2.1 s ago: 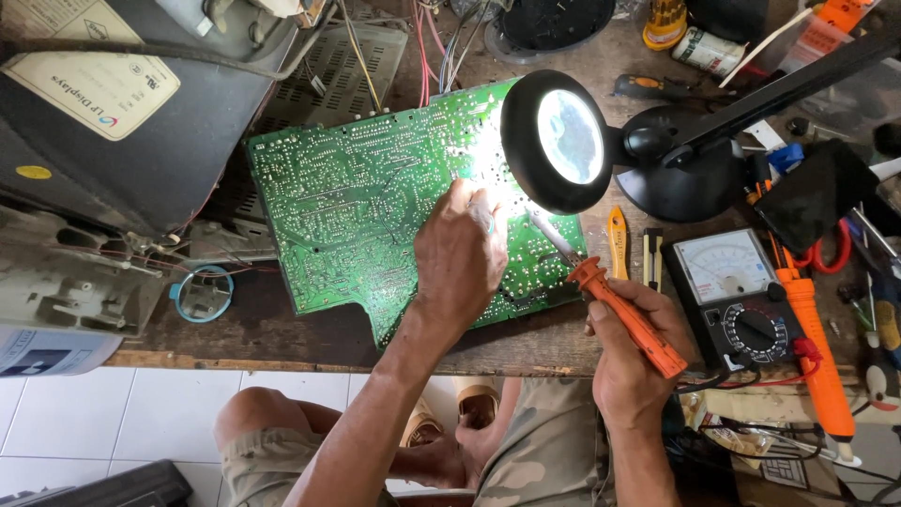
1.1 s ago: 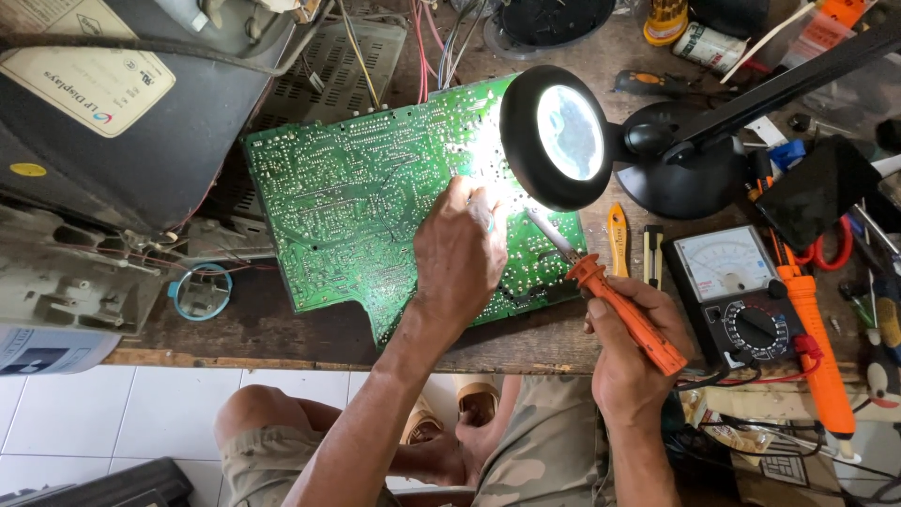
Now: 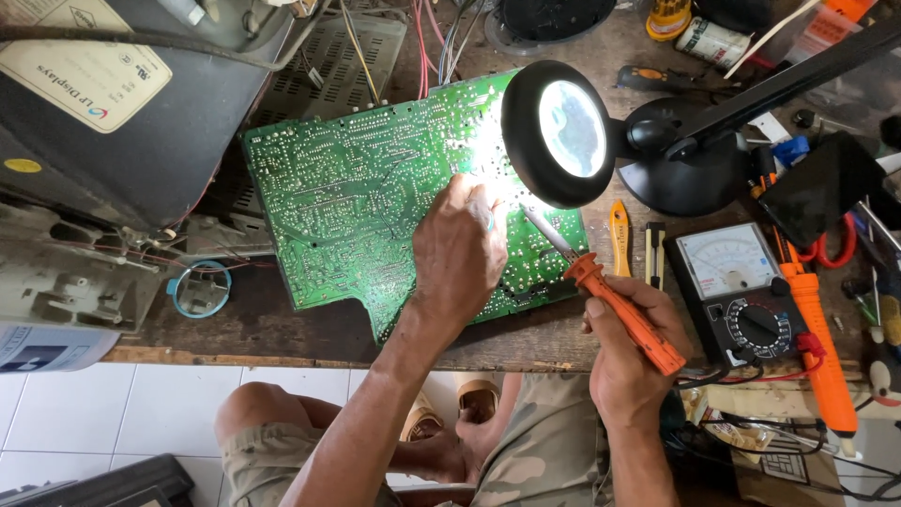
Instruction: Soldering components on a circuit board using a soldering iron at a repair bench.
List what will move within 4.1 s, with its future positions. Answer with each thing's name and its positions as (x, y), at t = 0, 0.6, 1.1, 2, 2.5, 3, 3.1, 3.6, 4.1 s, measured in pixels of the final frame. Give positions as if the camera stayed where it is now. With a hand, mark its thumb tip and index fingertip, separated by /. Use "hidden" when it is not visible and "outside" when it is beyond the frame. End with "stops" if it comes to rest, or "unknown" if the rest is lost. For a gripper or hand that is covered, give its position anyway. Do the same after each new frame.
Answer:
left hand: (485, 223)/(486, 221) (484, 238)/(484, 216) (488, 221)/(489, 217) (484, 233)/(486, 212) (479, 240)/(487, 210) (488, 237)/(487, 193) (490, 239)/(486, 190) (493, 245)/(482, 191) (496, 221)/(487, 211)

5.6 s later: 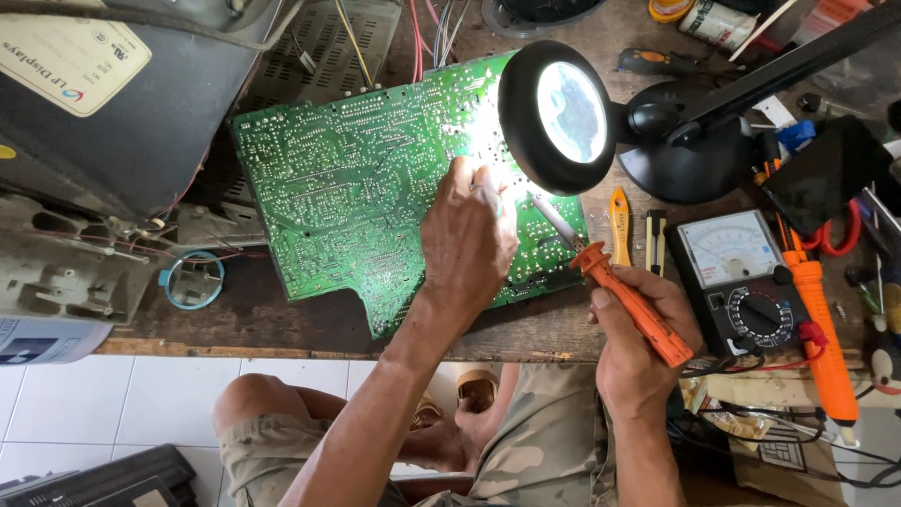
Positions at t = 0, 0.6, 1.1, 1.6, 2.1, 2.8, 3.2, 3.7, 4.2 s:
small blue and yellow solder wire spool: (497, 201) (498, 201) (499, 201) hidden hidden (503, 207) (494, 222) (503, 221) hidden
left hand: (505, 236)/(480, 175) (489, 230)/(490, 227) (486, 234)/(490, 226) (494, 226)/(494, 217) (505, 230)/(504, 226) (493, 224)/(494, 215) (499, 215)/(496, 216) (505, 217)/(499, 216) (514, 236)/(511, 224)
right hand: (600, 298)/(619, 273) (608, 294)/(622, 272) (606, 293)/(625, 273) (618, 291)/(638, 272) (615, 289)/(634, 269) (610, 291)/(631, 272) (609, 292)/(627, 272) (620, 293)/(641, 274) (617, 293)/(637, 272)

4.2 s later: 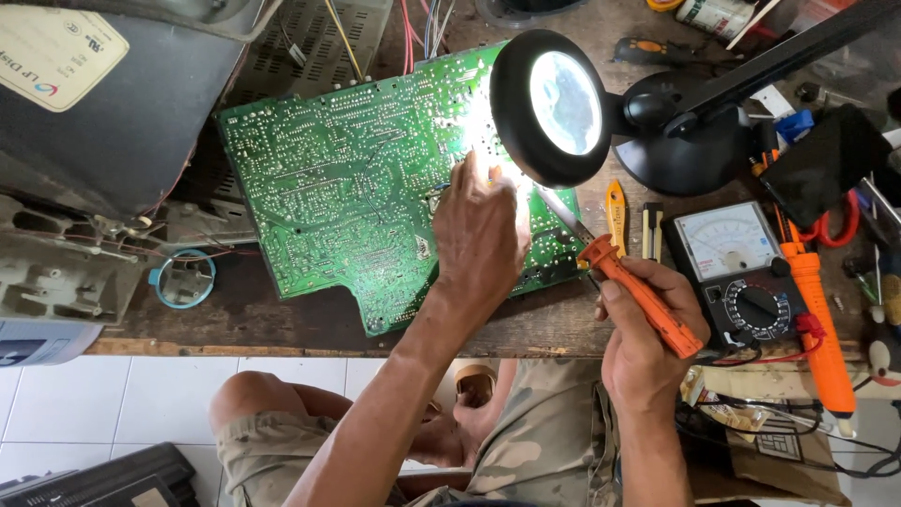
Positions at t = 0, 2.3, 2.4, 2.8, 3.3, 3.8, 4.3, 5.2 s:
orange-handled soldering iron: (610, 265) (595, 275) (596, 274) (599, 275) (600, 274) (600, 274) (598, 275) (566, 286)
small blue and yellow solder wire spool: hidden hidden hidden (307, 349) (281, 333) (290, 330) stops
right hand: (612, 284)/(632, 263) (597, 294)/(618, 275) (597, 295)/(617, 275) (601, 297)/(618, 274) (601, 298)/(618, 273) (602, 298)/(618, 273) (600, 301)/(617, 275) (556, 315)/(569, 312)

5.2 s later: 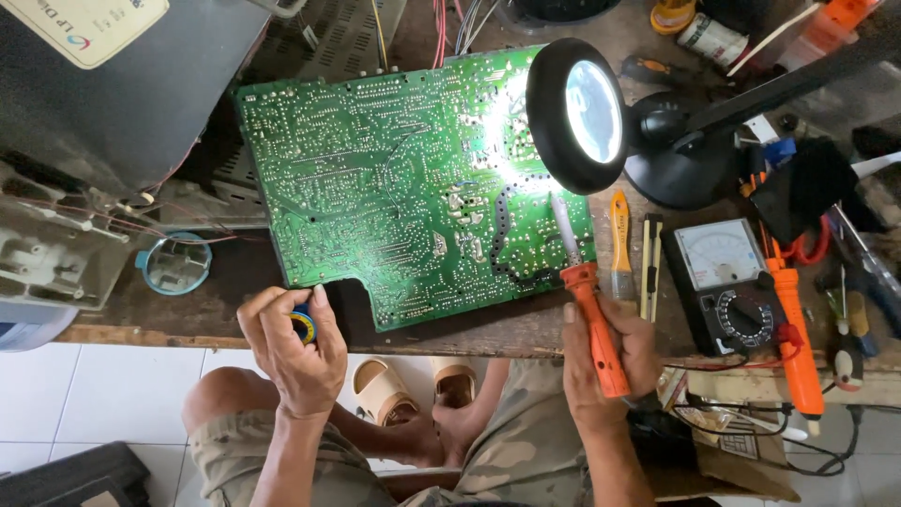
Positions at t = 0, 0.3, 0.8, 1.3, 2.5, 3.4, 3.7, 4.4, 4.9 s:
orange-handled soldering iron: (584, 292) (586, 290) (613, 287) (602, 286) (605, 286) stops
right hand: (573, 319)/(587, 316) (577, 311)/(598, 311) (609, 310)/(630, 297) (604, 308)/(623, 295) (606, 310)/(625, 294) (611, 307)/(628, 292) stops

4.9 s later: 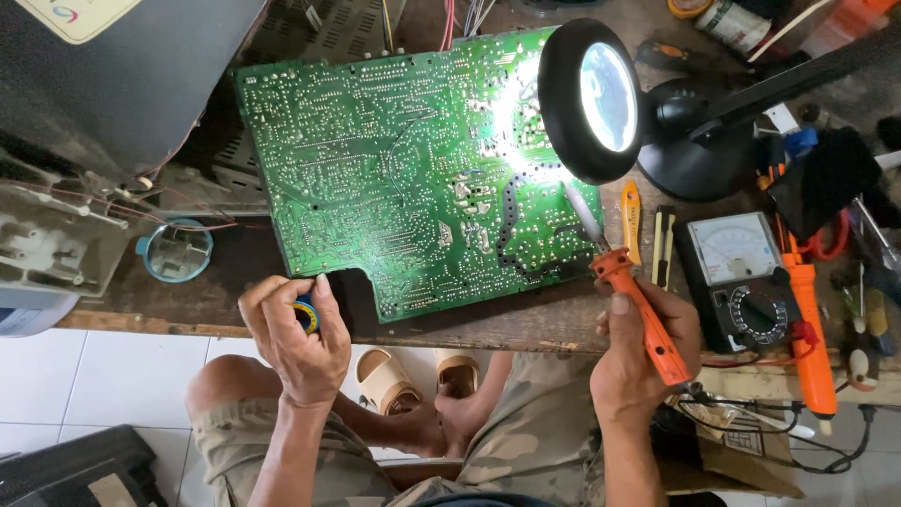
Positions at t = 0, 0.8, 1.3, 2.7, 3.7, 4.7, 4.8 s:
orange-handled soldering iron: (621, 279) (620, 279) (640, 293) (635, 262) (632, 263) (636, 252) (635, 251)
right hand: (624, 301)/(639, 286) (622, 304)/(641, 287) (653, 318)/(661, 300) (647, 281)/(653, 267) (646, 282)/(651, 269) (651, 267)/(651, 256) (650, 266)/(649, 256)

